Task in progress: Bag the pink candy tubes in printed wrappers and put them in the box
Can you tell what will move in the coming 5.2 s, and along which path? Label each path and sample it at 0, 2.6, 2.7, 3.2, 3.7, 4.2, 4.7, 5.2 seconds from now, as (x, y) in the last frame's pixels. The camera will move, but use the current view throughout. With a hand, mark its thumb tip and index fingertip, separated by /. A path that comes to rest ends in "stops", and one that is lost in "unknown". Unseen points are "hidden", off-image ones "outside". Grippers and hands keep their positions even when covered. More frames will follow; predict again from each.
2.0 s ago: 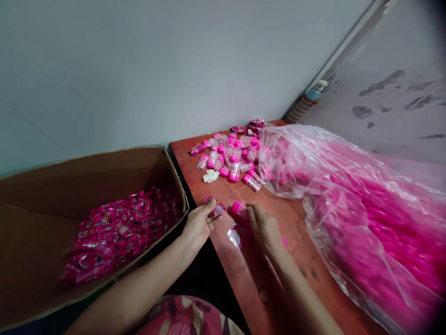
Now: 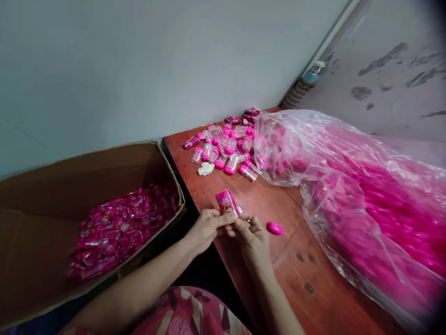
pink printed wrapper: hidden (246, 225) (244, 223) (229, 218) (213, 200) (218, 198) stops
clear candy tube with pink cap: (248, 172) (248, 172) (248, 172) (248, 172) (249, 178) (232, 217) (231, 220) (252, 211)
left hand: (236, 215)/(237, 220) (251, 231)/(245, 216) (247, 230)/(248, 233) (232, 215)/(230, 225) (216, 194)/(214, 200) (218, 192)/(217, 196) (220, 194)/(218, 198) (217, 193)/(216, 196)

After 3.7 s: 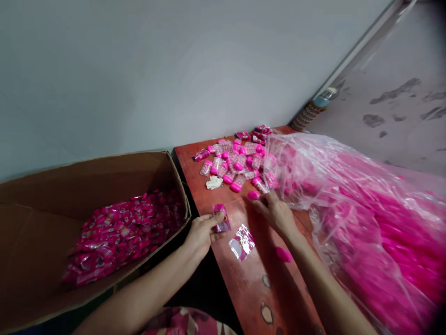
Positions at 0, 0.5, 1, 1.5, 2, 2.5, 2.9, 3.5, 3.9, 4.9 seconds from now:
pink printed wrapper: (221, 218) (226, 215) (227, 217) (225, 216) (225, 215) (228, 216) (236, 216) (241, 217) (239, 217) (166, 197)
clear candy tube with pink cap: (258, 197) (240, 239) (238, 242) (259, 233) (244, 240) (235, 238) (239, 234) (243, 231) (240, 236) (168, 194)
left hand: (224, 212)/(222, 218) (227, 209)/(225, 213) (229, 212)/(227, 216) (226, 211)/(224, 213) (225, 209)/(224, 212) (228, 210)/(227, 216) (239, 219)/(237, 225) (247, 228)/(243, 238) (245, 227)/(243, 236) (208, 216)/(212, 205)
right hand: (256, 202)/(260, 203) (240, 243)/(240, 240) (240, 246)/(239, 242) (261, 240)/(260, 228) (245, 243)/(241, 248) (236, 239)/(230, 241) (237, 239)/(234, 241) (241, 240)/(238, 243) (246, 245)/(242, 238) (274, 240)/(271, 242)

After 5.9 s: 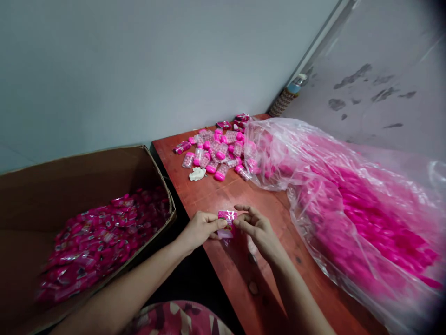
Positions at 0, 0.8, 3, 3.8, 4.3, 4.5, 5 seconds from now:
pink printed wrapper: (226, 223) (206, 207) (223, 211) hidden hidden hidden hidden
clear candy tube with pink cap: (242, 172) hidden (226, 232) hidden hidden hidden hidden
pink printed wrapper: hidden hidden hidden (231, 226) (237, 223) (225, 226) (211, 218)
left hand: (229, 221)/(230, 229) (207, 198)/(206, 204) (232, 223)/(232, 231) (232, 232)/(233, 218) (233, 228)/(234, 213) (226, 223)/(229, 227) (210, 212)/(210, 218)

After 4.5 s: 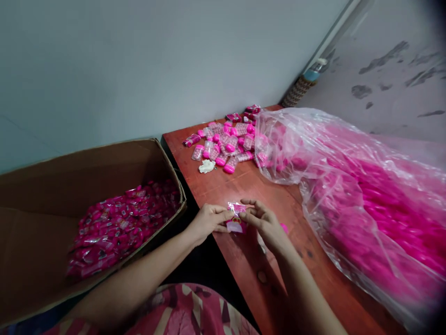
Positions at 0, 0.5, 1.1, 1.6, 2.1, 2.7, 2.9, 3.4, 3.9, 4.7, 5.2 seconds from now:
pink printed wrapper: (235, 216) (221, 208) (226, 209) (235, 215) (225, 204) (228, 207) (230, 208) (234, 204) (242, 211) (236, 207) (211, 207)
clear candy tube with pink cap: (231, 165) (228, 167) (255, 201) (256, 203) (253, 219) (244, 233) (242, 230) (241, 225) (242, 225) (240, 227) (219, 216)
left hand: (236, 213)/(239, 218) (220, 202)/(220, 208) (224, 200)/(224, 205) (237, 214)/(235, 219) (227, 200)/(225, 206) (227, 202)/(227, 204) (230, 203)/(230, 207) (243, 214)/(241, 221) (248, 223)/(246, 230) (245, 222)/(242, 228) (223, 225)/(223, 232)
right hand: (241, 213)/(241, 204) (235, 166)/(226, 160) (248, 205)/(246, 209) (240, 209)/(247, 211) (245, 225)/(241, 228) (238, 240)/(233, 245) (236, 236)/(233, 238) (235, 234)/(232, 237) (237, 232)/(236, 239) (246, 235)/(241, 233) (227, 221)/(228, 227)

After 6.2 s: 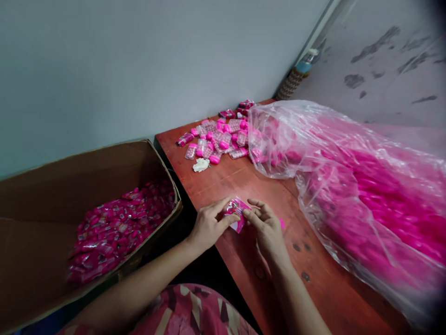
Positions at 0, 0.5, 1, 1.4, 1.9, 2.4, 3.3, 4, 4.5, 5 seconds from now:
pink printed wrapper: (236, 211) (211, 211) (194, 201) (204, 197) (218, 200) (222, 197) (223, 205) hidden hidden hidden
clear candy tube with pink cap: (216, 156) (216, 156) (221, 167) (228, 211) (228, 218) (229, 217) (229, 215) hidden hidden hidden
pink printed wrapper: hidden hidden hidden hidden hidden hidden hidden (236, 212) (231, 213) (210, 207)
clear candy tube with pink cap: hidden hidden hidden hidden (218, 154) (218, 154) (218, 154) (218, 154) (218, 154) (208, 151)
left hand: (237, 215)/(236, 198) (214, 210)/(215, 217) (198, 193)/(200, 198) (204, 191)/(203, 193) (220, 197)/(221, 202) (229, 205)/(229, 212) (234, 217)/(235, 224) (236, 217)/(239, 208) (230, 210)/(232, 210) (209, 203)/(210, 211)
right hand: (246, 209)/(249, 201) (222, 169)/(219, 168) (225, 167)/(221, 164) (232, 208)/(227, 215) (228, 222)/(223, 219) (228, 222)/(225, 219) (233, 220)/(236, 214) (256, 215)/(254, 216) (235, 205)/(238, 193) (200, 151)/(208, 156)

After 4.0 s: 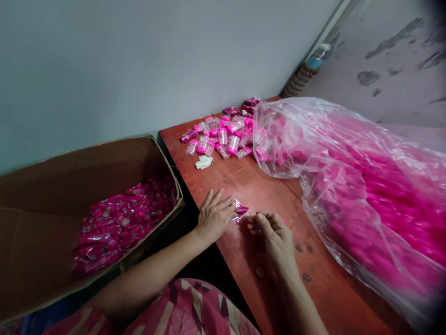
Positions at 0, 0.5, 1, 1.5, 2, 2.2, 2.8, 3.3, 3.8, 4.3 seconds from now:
pink printed wrapper: (238, 211) (233, 212) (212, 206) (200, 185) (211, 188) (212, 187) (217, 189) (224, 189) (223, 191) (216, 194)
clear candy tube with pink cap: (223, 152) (223, 152) (212, 149) (223, 161) (240, 202) (239, 209) (226, 208) (230, 206) (228, 208) (222, 212)
left hand: (238, 216)/(242, 207) (233, 209)/(235, 209) (211, 201)/(212, 209) (198, 181)/(199, 183) (208, 186)/(208, 185) (209, 185)/(210, 186) (219, 189)/(219, 193) (232, 197)/(230, 206) (232, 201)/(232, 211) (226, 200)/(227, 214)
right hand: (259, 215)/(257, 216) (238, 204)/(241, 192) (203, 148)/(212, 154) (222, 163)/(221, 170) (243, 206)/(245, 203) (238, 209)/(236, 215) (224, 212)/(224, 214) (226, 215)/(226, 217) (234, 217)/(230, 210) (228, 222)/(232, 217)

